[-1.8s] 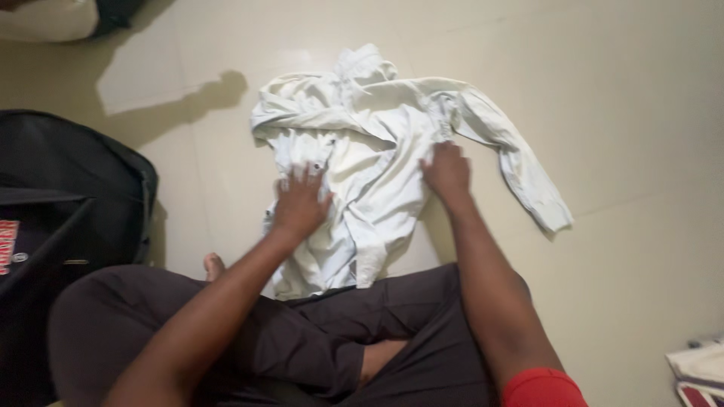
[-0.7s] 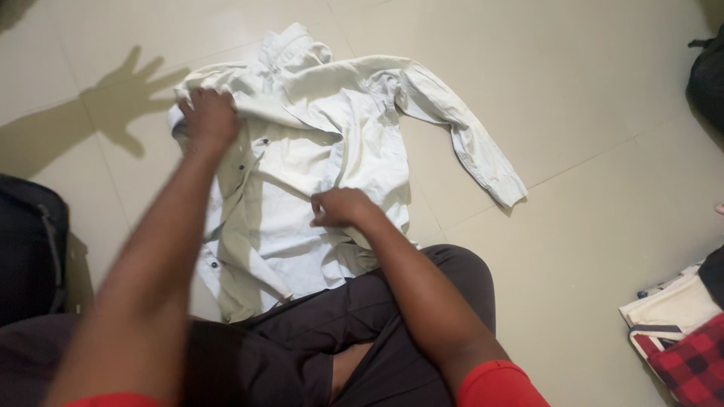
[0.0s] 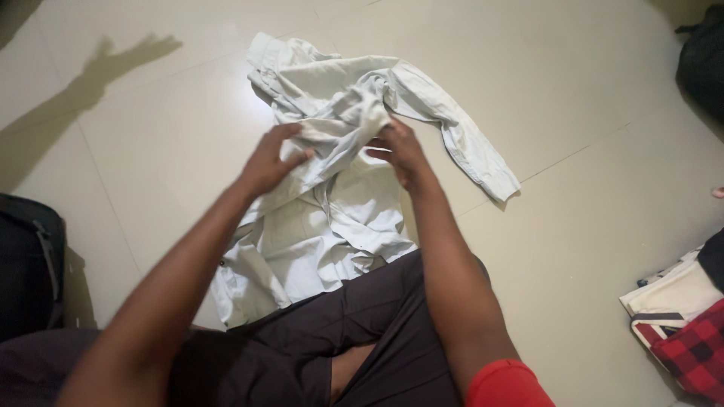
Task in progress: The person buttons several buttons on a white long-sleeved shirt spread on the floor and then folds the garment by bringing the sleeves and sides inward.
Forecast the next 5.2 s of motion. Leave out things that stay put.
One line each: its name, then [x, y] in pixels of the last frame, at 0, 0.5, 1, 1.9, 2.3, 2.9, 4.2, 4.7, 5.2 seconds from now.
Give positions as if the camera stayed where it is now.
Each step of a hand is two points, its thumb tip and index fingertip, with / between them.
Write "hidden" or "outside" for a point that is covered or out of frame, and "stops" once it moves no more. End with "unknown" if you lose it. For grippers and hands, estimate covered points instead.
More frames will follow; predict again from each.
white long-sleeved shirt: [322, 175] [287, 163] [300, 151] [283, 130] [291, 141] [285, 175] [297, 169] [287, 159] [288, 147]
left hand: [314, 155]/[298, 122] [99, 103]/[84, 96] [281, 131]/[262, 101] [276, 70]/[260, 39] [227, 159]/[187, 139] [173, 242]/[161, 242] [242, 228]/[211, 231] [200, 235]/[184, 225] [268, 119]/[259, 111]
right hand: [378, 120]/[368, 113] [349, 170]/[349, 152] [321, 188]/[323, 153] [347, 189]/[342, 174] [391, 154]/[396, 147] [454, 172]/[461, 164] [389, 189]/[401, 179] [388, 188]/[397, 181] [300, 269]/[308, 243]

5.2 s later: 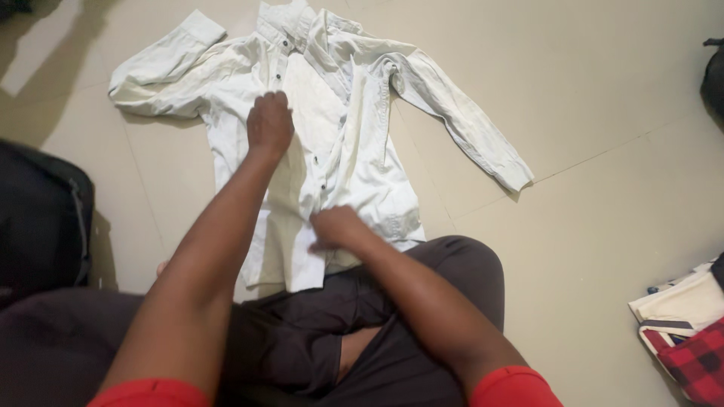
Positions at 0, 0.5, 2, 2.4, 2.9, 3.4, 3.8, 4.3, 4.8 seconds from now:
white long-sleeved shirt: [308, 138] [297, 126] [304, 120] [299, 125] [297, 153] [292, 155] [297, 154] [314, 159] [279, 159]
left hand: [290, 111]/[282, 103] [246, 8]/[238, 9] [285, 45]/[264, 40] [302, 202]/[286, 164] [255, 263]/[232, 256] [233, 237]/[216, 243] [228, 232]/[221, 233] [221, 247]/[213, 247] [191, 258]/[163, 245]
right hand: [313, 253]/[322, 229] [303, 245]/[302, 243] [377, 167]/[381, 168] [375, 170]/[381, 162] [334, 273]/[332, 249] [374, 223]/[390, 209] [365, 241]/[374, 224] [416, 245]/[424, 233] [356, 251]/[355, 229]

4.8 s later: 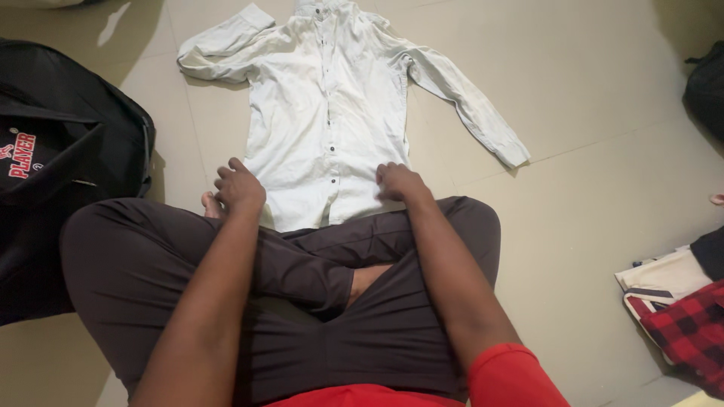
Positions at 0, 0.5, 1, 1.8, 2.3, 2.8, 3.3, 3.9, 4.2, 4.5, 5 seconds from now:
white long-sleeved shirt: [328, 113] [337, 109] [339, 97] [335, 83] [335, 83] [335, 83] [334, 99] [334, 94] [338, 97] [337, 98] [341, 89]
left hand: [251, 184]/[232, 171] [261, 176]/[247, 159] [341, 187]/[338, 180] [325, 131]/[287, 91] [328, 128]/[312, 124] [324, 141]/[312, 161] [326, 192]/[322, 184] [334, 191]/[329, 190] [325, 188]/[324, 187] [322, 182]/[314, 184] [332, 130]/[315, 101]
right hand: [381, 199]/[382, 182] [392, 200]/[401, 187] [345, 193]/[349, 183] [351, 106]/[382, 60] [355, 111]/[364, 103] [350, 132]/[362, 150] [335, 202]/[337, 182] [337, 194]/[344, 181] [347, 193]/[349, 187] [357, 184]/[368, 163] [364, 120]/[380, 95]

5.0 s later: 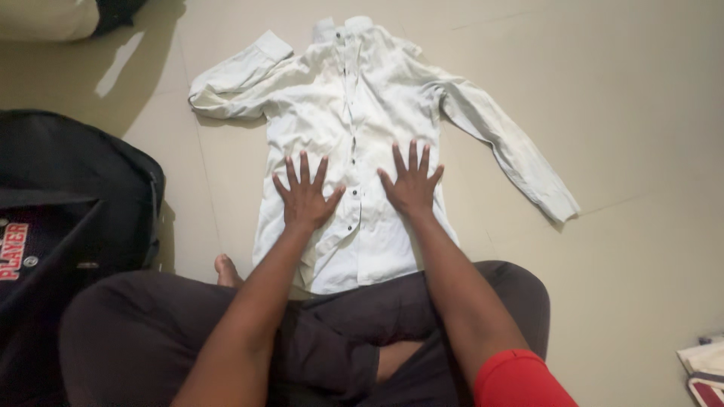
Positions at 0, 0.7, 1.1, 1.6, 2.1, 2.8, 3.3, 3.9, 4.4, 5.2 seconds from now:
left hand: [344, 190]/[323, 157] [342, 201]/[336, 195] [353, 227]/[348, 227] [367, 218]/[363, 215] [364, 211]/[360, 211] [364, 210]/[355, 209] [362, 213]/[353, 213] [360, 212]/[353, 207] stops
right hand: [380, 173]/[397, 143] [356, 226]/[372, 205] [372, 242]/[383, 221] [375, 210]/[380, 206] [375, 206]/[368, 202] [368, 204]/[365, 211] [370, 208]/[371, 204] [366, 206]/[368, 209] [363, 206]/[364, 211] [364, 212]/[370, 200]

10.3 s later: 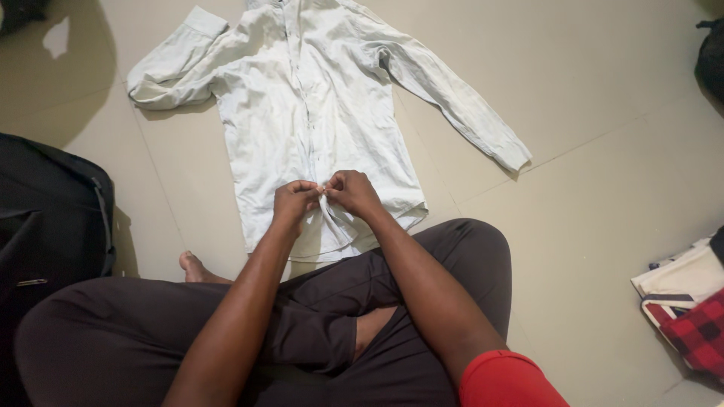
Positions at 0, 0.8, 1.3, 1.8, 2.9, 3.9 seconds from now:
white long-sleeved shirt: [311, 116] [312, 117] [313, 120] [310, 126] [313, 146] [311, 150]
left hand: [321, 189]/[318, 188] [319, 192]/[317, 188] [320, 192]/[320, 188] [318, 198]/[314, 191] [252, 238]/[239, 238] [291, 230]/[271, 201]
right hand: [328, 193]/[330, 191] [330, 193]/[328, 188] [329, 194]/[327, 191] [345, 225]/[347, 219] [421, 202]/[425, 195] [363, 223]/[372, 198]

